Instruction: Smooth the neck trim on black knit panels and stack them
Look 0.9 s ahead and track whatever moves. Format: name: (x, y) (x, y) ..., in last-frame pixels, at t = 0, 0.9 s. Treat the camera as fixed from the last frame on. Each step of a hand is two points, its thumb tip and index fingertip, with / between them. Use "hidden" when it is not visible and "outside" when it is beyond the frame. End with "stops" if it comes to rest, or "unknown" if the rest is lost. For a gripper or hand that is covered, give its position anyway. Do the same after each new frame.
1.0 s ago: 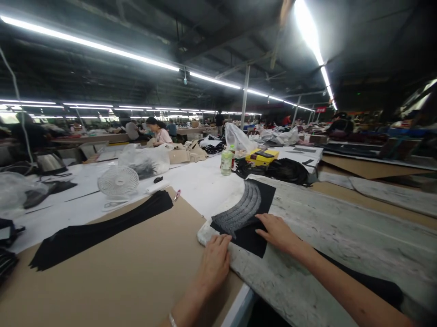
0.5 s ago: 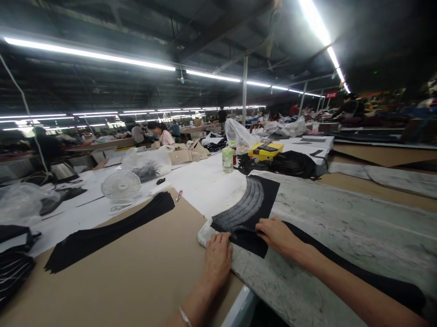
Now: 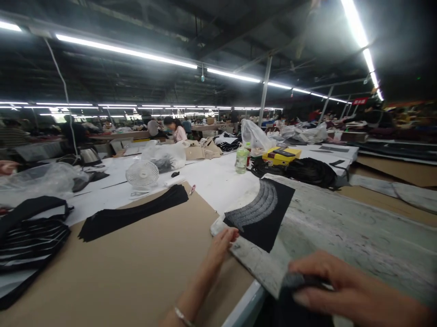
black knit panel with grey neckline edge: (300, 304) outside
left hand: (232, 231)/(240, 234) outside
right hand: (290, 292)/(291, 300) outside/(98, 322)

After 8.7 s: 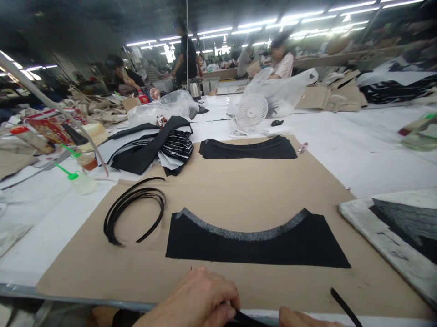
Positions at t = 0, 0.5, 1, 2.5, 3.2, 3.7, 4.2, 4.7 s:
narrow black trim strip: (256, 322) (256, 321) (252, 285) (245, 241) (243, 241) (242, 240) (250, 259) (253, 266)
left hand: (225, 310)/(233, 324) (239, 316)/outside (239, 276)/(242, 290) (231, 236)/(232, 243) (229, 235)/(230, 242) (229, 235)/(229, 241) (235, 252)/(233, 260) (235, 259)/(235, 269)

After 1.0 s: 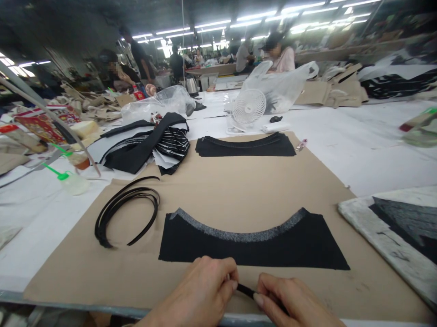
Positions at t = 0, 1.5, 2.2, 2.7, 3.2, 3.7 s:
narrow black trim strip: (246, 291) (240, 243) (238, 243) (238, 242) (245, 262) (248, 270)
left hand: (233, 282)/(235, 297) (225, 238)/(226, 245) (224, 237)/(225, 244) (224, 236)/(224, 243) (229, 255)/(227, 263) (229, 262)/(229, 273)
right hand: (259, 291)/(268, 311) (255, 242)/(257, 254) (252, 242)/(253, 249) (252, 241)/(253, 249) (262, 265)/(262, 275) unknown

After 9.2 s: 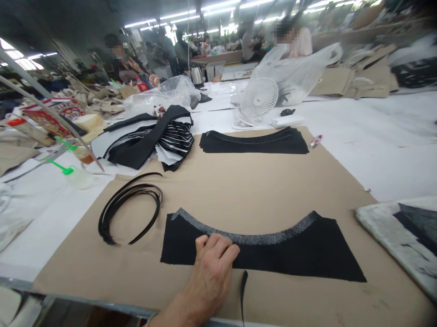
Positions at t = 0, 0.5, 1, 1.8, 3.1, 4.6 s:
narrow black trim strip: hidden hidden outside (253, 249) (245, 242) (244, 243)
left hand: (228, 253)/(238, 255) (202, 256)/(208, 246) outside/(307, 326) (238, 246)/(237, 254) (230, 240)/(233, 244) (230, 239)/(232, 245)

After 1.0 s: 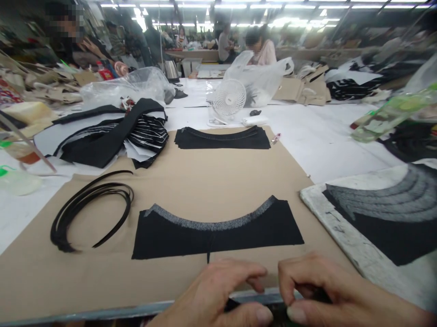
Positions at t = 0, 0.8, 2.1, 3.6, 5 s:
narrow black trim strip: (279, 313) (224, 232) (218, 227) (217, 229) (225, 227)
left hand: (252, 298)/(259, 278) (212, 230)/(210, 238) (205, 227)/(208, 231) (205, 226)/(207, 231) (213, 226)/(215, 230)

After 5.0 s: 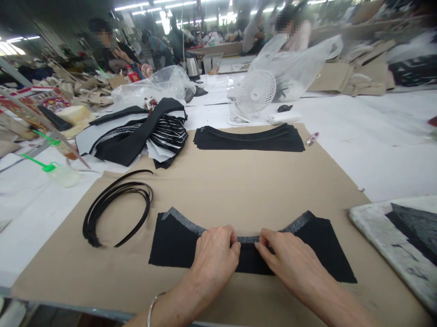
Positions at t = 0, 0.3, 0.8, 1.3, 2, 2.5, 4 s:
narrow black trim strip: (248, 245) (249, 245) (248, 244) (248, 244) (248, 244) (248, 243) (238, 244)
left hand: (234, 243)/(235, 247) (235, 243)/(236, 248) (234, 243)/(235, 248) (234, 243)/(235, 248) (234, 242)/(235, 249) (235, 240)/(234, 249) (207, 241)/(208, 237)

